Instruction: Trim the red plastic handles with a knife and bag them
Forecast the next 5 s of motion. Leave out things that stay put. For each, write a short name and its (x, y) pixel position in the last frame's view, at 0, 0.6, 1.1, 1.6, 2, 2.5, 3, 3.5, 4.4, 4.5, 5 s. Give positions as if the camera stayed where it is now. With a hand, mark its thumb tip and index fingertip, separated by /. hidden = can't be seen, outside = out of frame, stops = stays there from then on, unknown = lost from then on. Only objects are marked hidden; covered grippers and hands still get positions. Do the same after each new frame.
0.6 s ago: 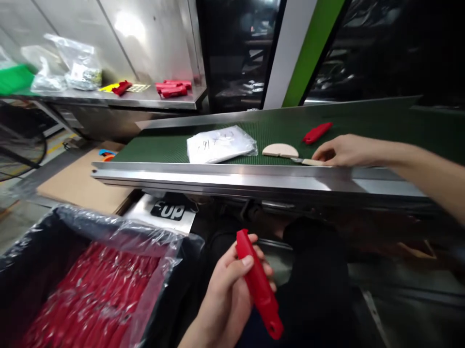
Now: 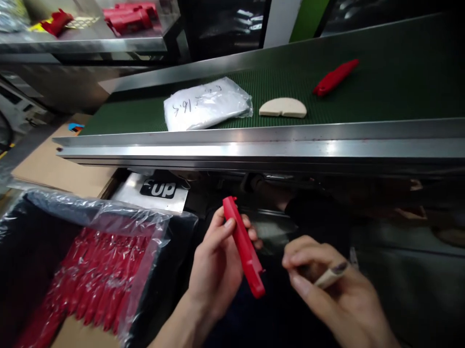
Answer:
craft knife with cream handle: (327, 278) (320, 274) (323, 256) (280, 324) (279, 224) (270, 224) (271, 223) (274, 223) (282, 226) (282, 226) (298, 243)
red plastic handle: (243, 246) (256, 228) (259, 232) (237, 245) (236, 274) (236, 274) (237, 274) (238, 274) (239, 278) (239, 278) (235, 270)
left hand: (236, 220)/(236, 211) (230, 221)/(233, 209) (231, 230)/(233, 222) (231, 225)/(231, 215) (237, 249)/(237, 227) (238, 250)/(241, 226) (239, 251)/(243, 228) (235, 246)/(245, 230) (237, 248)/(247, 232) (237, 248)/(248, 232) (229, 235)/(242, 226)
right hand: (292, 279)/(291, 271) (293, 257)/(292, 241) (298, 246)/(290, 231) (269, 294)/(258, 277) (281, 233)/(259, 216) (276, 232)/(251, 217) (280, 235)/(256, 219) (283, 236)/(259, 220) (282, 241)/(257, 223) (282, 241)/(258, 224) (282, 257)/(254, 242)

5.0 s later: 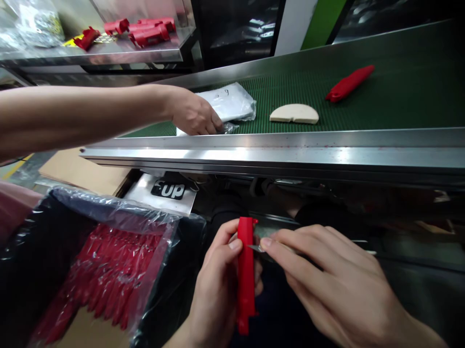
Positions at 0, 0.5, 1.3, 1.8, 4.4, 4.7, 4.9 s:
craft knife with cream handle: (309, 251) (295, 272) (301, 218) (303, 220) hidden (312, 222) (312, 221)
red plastic handle: (246, 274) (237, 251) (235, 267) (239, 270) hidden (236, 282) (235, 288)
left hand: (240, 238)/(253, 230) (232, 220)/(240, 211) (257, 242)/(245, 226) (260, 247)/(249, 228) unknown
right hand: (293, 264)/(265, 247) (285, 284)/(257, 269) (293, 232)/(267, 218) (296, 235)/(267, 220) unknown

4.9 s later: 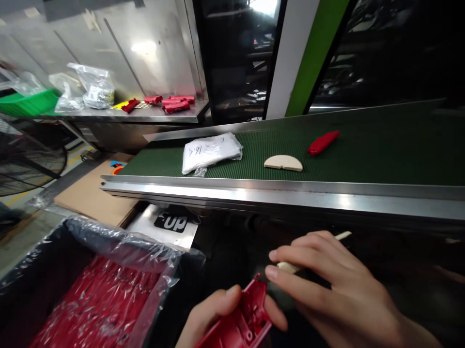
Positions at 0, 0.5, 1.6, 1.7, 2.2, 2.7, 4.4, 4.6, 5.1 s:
craft knife with cream handle: (296, 263) (299, 263) (322, 272) (338, 268) (316, 275) (326, 268) hidden (328, 336) (337, 323)
red plastic handle: (236, 324) (236, 327) (245, 334) (249, 341) (247, 339) (250, 343) (281, 147) stops
red plastic handle: (323, 142) (323, 142) (323, 142) (323, 142) (323, 142) (323, 142) (268, 259) (260, 279) (260, 270)
left hand: (240, 280)/(273, 325) (241, 284)/(272, 326) (247, 279)/outside (248, 282)/(281, 319) (244, 280)/outside (245, 284)/(273, 295) (262, 241)/(261, 230) (247, 260)/(247, 247) (230, 271)/(230, 255)
right hand: (294, 280)/(269, 279) (302, 276)/(272, 272) (300, 293)/(270, 273) (306, 282)/(277, 263) (297, 300)/(266, 279) (311, 277)/(283, 259) (307, 301)/(288, 293) (286, 326)/(274, 293) (299, 303)/(292, 280)

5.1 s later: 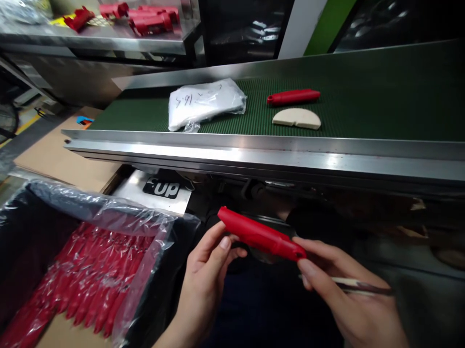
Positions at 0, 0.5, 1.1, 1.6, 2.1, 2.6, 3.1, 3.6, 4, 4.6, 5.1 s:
craft knife with cream handle: (347, 284) (339, 256) (337, 270) (296, 243) (289, 231) (287, 232) (295, 265) (294, 301) (304, 230) (304, 230) (304, 242)
red plastic handle: (262, 235) (260, 238) (258, 232) (238, 272) (242, 280) (240, 283) (230, 280) (217, 253) (234, 289) (237, 288) (240, 289)
left hand: (228, 237)/(228, 220) (230, 238)/(229, 232) (223, 228)/(231, 218) (242, 241)/(238, 221) (252, 260)/(245, 229) (245, 255)/(247, 232) (226, 236)/(241, 225) (214, 213)/(224, 204) (261, 265)/(248, 238) (266, 274)/(252, 245) (256, 270)/(262, 246)
right hand: (304, 265)/(297, 244) (304, 242)/(290, 232) (290, 253)/(284, 237) (286, 251)/(275, 228) (292, 244)/(263, 227) (288, 246)/(260, 232) (280, 275)/(251, 263) (286, 306)/(257, 301) (297, 247)/(267, 230) (297, 236)/(271, 221) (301, 259)/(271, 243)

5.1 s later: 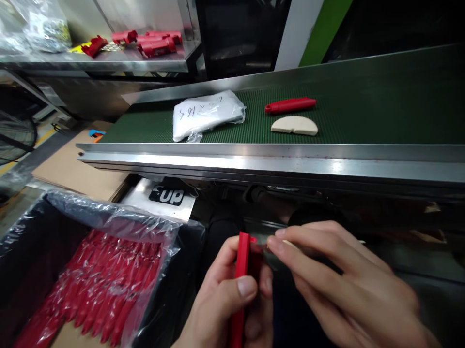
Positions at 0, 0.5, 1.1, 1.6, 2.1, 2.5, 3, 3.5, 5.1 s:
craft knife with cream handle: (302, 246) (320, 224) (310, 237) (345, 221) (321, 234) (309, 240) (328, 230) (294, 295) (299, 136)
red plastic handle: (240, 291) (263, 308) (243, 315) (252, 333) (230, 318) (231, 315) (236, 323) (230, 249) hidden
left hand: (256, 274)/(262, 250) (271, 335)/(286, 290) (243, 269)/outside (251, 303)/(303, 326) (237, 266)/(283, 285) (232, 271)/(244, 339) (244, 277)/(298, 294) (217, 211)/(238, 198) unknown
right hand: (300, 263)/(270, 247) (313, 235)/(290, 215) (295, 270)/(270, 257) (322, 235)/(299, 223) (307, 254)/(282, 240) (293, 267)/(267, 261) (313, 245)/(286, 234) (287, 315)/(252, 314) (261, 115)/(256, 120)

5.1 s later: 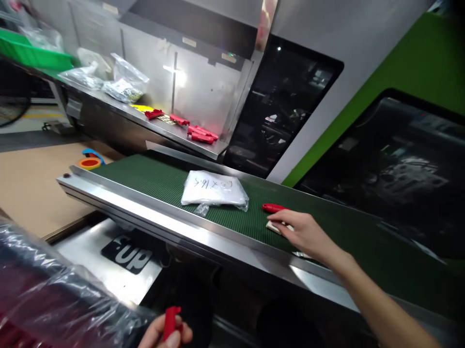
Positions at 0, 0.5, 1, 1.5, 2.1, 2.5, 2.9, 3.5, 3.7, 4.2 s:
craft knife with cream handle: (291, 241) (327, 259) stops
red plastic handle: hidden hidden (176, 326) outside outside outside outside outside outside outside
small clear plastic bag: (203, 209) (203, 210) (228, 262) (230, 305) (236, 322) (252, 346) (232, 342) (243, 332) (235, 323) (225, 304)
right hand: (273, 223)/(267, 222) (206, 211)/(206, 207) (238, 227)/(243, 246) (257, 291)/(256, 275) (261, 332)/(262, 337) outside outside outside outside outside

